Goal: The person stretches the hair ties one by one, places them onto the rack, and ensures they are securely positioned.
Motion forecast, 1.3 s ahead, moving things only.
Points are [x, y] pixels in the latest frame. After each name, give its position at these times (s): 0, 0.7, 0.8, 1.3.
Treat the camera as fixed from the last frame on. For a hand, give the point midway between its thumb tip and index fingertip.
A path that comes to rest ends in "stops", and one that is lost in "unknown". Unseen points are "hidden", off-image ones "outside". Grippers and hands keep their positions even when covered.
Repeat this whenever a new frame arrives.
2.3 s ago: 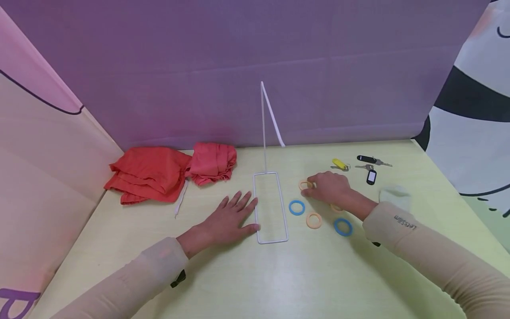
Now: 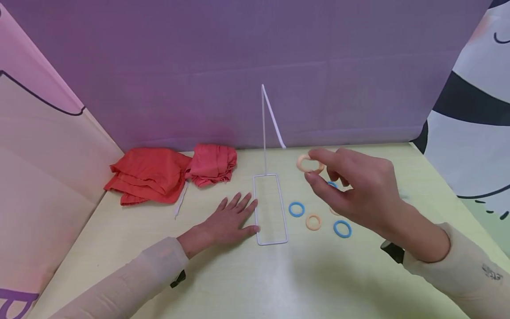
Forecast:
orange hair tie: [310, 164] [285, 148] [284, 144] [279, 125]
right hand: [300, 166] [279, 150] [277, 146] [275, 127]

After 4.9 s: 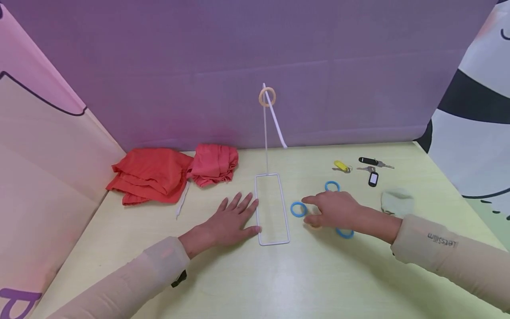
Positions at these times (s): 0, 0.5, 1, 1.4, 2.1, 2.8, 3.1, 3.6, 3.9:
blue hair tie: [299, 209] [299, 209] [298, 208] [298, 206] [302, 174] [301, 163] [290, 152] [285, 131] [280, 117]
right hand: [296, 209] [290, 209] [288, 209] [289, 206] [295, 177] [293, 164] [283, 152] [279, 132] [275, 120]

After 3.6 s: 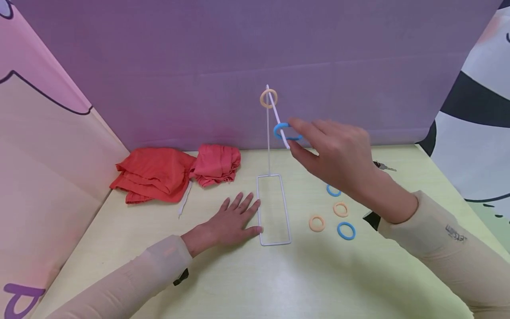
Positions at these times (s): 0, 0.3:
blue hair tie: [288, 131] [283, 118]
right hand: [281, 132] [277, 120]

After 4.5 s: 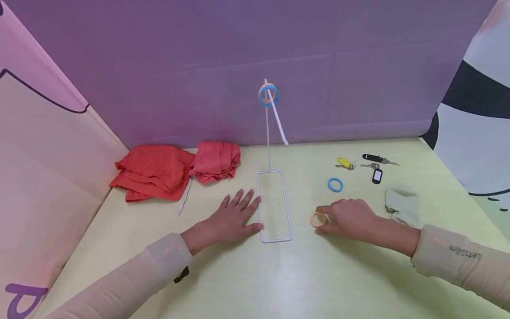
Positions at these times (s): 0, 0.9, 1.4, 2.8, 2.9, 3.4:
orange hair tie: [319, 219] [317, 218] [313, 188] [286, 135] [286, 133] [278, 114]
right hand: [311, 224] [306, 217] [303, 191] [280, 137] [280, 133] [272, 115]

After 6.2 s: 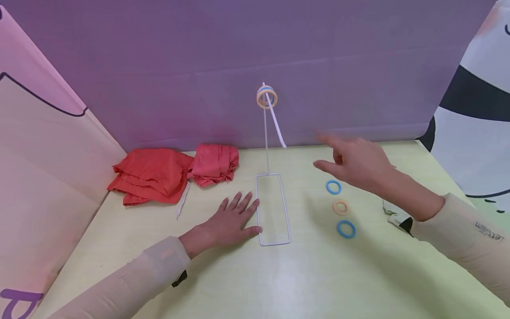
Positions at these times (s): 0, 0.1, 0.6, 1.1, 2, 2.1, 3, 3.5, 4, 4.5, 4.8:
blue hair tie: [346, 229] [346, 229] [346, 229] [347, 229] [345, 230] [345, 227] [322, 175] [301, 160] [289, 148] [283, 133] hidden
right hand: [306, 152] [311, 163] [333, 215] [337, 228] [333, 227] [333, 225] [312, 176] [291, 161] [280, 147] [276, 134] unknown

